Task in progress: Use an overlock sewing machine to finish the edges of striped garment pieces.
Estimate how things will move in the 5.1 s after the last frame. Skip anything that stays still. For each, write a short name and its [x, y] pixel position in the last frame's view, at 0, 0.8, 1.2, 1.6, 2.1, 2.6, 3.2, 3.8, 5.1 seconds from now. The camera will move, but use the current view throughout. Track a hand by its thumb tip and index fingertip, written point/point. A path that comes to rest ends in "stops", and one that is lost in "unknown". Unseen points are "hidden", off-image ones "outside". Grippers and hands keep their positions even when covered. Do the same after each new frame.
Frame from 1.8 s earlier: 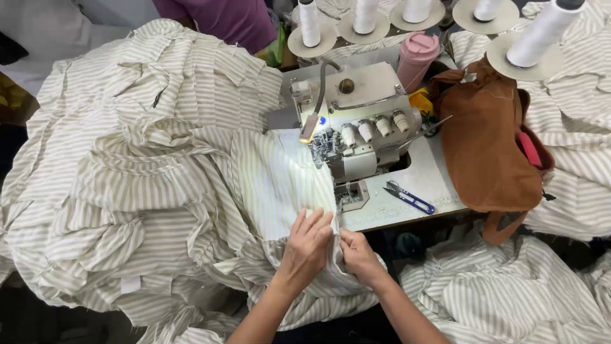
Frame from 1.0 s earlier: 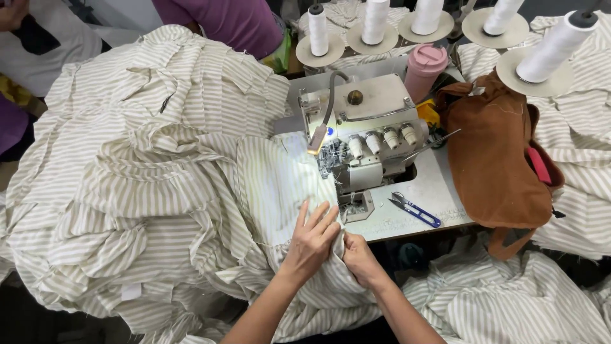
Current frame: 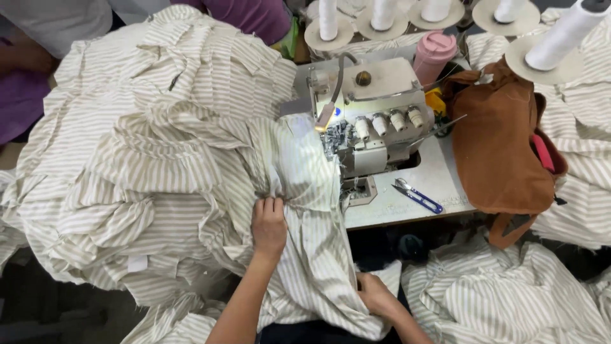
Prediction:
left hand: [270, 209]/[279, 203] [337, 253]/[339, 252] [319, 267]/[327, 248] [304, 228]/[287, 212] [313, 221]/[311, 220] [314, 208]/[307, 210] [319, 221]/[320, 221] [329, 232]/[332, 229] [316, 228]/[322, 222]
right hand: [344, 290]/[347, 288] [370, 277]/[366, 283] [397, 276]/[391, 279] [349, 261]/[350, 246] [327, 247]/[326, 238] [334, 271]/[347, 280] [329, 276]/[342, 282] [333, 211]/[324, 200] [332, 220]/[325, 206]

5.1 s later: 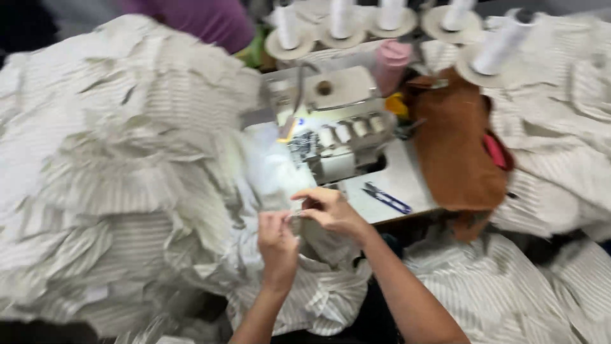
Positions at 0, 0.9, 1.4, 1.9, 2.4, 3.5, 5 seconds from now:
left hand: [285, 221]/[291, 215] [295, 218]/[295, 215] [300, 225]/[301, 218] [297, 220]/[301, 214] [297, 217]/[300, 215] [300, 217]/[302, 213] [297, 212]/[302, 211]
right hand: [301, 213]/[293, 199] [303, 208]/[301, 194] [312, 214]/[322, 212] [303, 222]/[301, 226] [305, 216]/[301, 216] stops

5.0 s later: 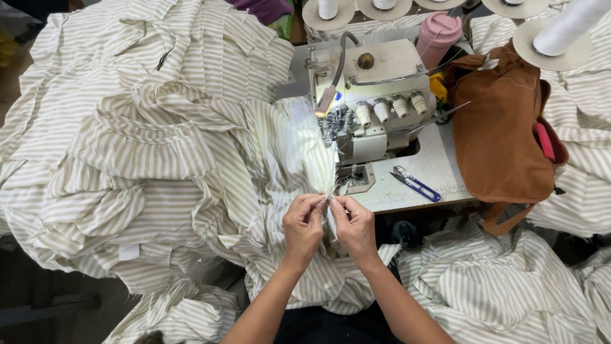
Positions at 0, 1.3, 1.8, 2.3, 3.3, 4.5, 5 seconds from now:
striped garment piece: [280, 189] [276, 192] [275, 193] [268, 195] [269, 193] [266, 196] [263, 198]
left hand: [321, 198]/[327, 198] [322, 199]/[330, 199] [327, 204]/[329, 199] [312, 203]/[318, 202] [311, 207]/[321, 196] [312, 221]/[323, 214] [309, 203]/[318, 204]
right hand: [335, 200]/[327, 204] [334, 202]/[328, 203] [334, 206]/[320, 206] [331, 202]/[319, 202] [317, 192]/[320, 194] [320, 192]/[324, 194] [317, 181]/[324, 177]

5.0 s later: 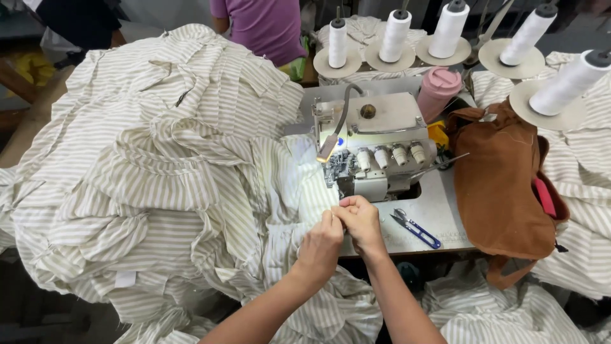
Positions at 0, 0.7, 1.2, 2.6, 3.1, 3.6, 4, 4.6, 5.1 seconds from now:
left hand: [325, 230]/[333, 230] [341, 210]/[337, 209] [331, 211]/[334, 209] [328, 214]/[335, 218] [331, 211]/[335, 221] [331, 207]/[336, 221] [332, 205]/[335, 213] [332, 206]/[338, 203] [333, 207]/[340, 201]
right hand: [334, 209]/[341, 205] [338, 199]/[340, 197] [333, 202]/[331, 195] [334, 201]/[339, 205] [335, 202]/[342, 209] [337, 199]/[340, 206] [338, 197]/[340, 203] [335, 198]/[337, 206] [339, 195]/[340, 203]

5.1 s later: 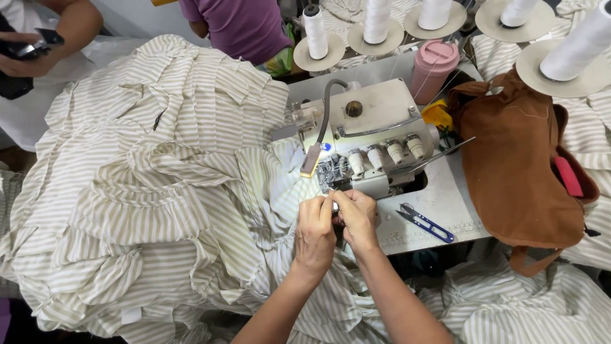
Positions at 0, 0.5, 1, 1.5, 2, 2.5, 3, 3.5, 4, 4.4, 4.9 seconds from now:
left hand: [325, 208]/[332, 200] [349, 220]/[333, 199] [332, 202]/[336, 199] [330, 205]/[335, 200] [326, 203]/[334, 199] [331, 207]/[339, 203] [335, 207]/[337, 204] [334, 202]/[335, 201] [336, 204]/[339, 204] [336, 208]/[338, 204] [331, 209]/[338, 205]
right hand: [332, 192]/[335, 200] [338, 217]/[334, 220] [337, 228]/[338, 229] [337, 215]/[350, 212] [339, 207]/[348, 211] [341, 207]/[344, 212] [335, 227]/[336, 229] [341, 203]/[345, 220] [342, 203]/[344, 221] [339, 219]/[339, 227] [334, 225]/[332, 231]

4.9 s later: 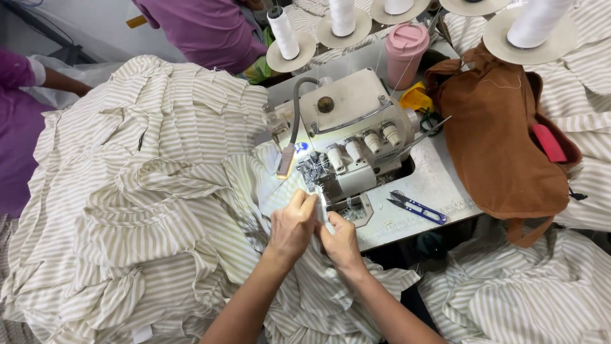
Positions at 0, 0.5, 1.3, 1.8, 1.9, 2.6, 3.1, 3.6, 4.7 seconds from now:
right hand: [316, 220]/[315, 226] [316, 226]/[314, 230] [317, 220]/[317, 227] [318, 219]/[320, 227] [319, 220]/[321, 226] [316, 221]/[319, 233] [321, 222]/[326, 234] [321, 221]/[321, 231] [322, 218]/[318, 226]

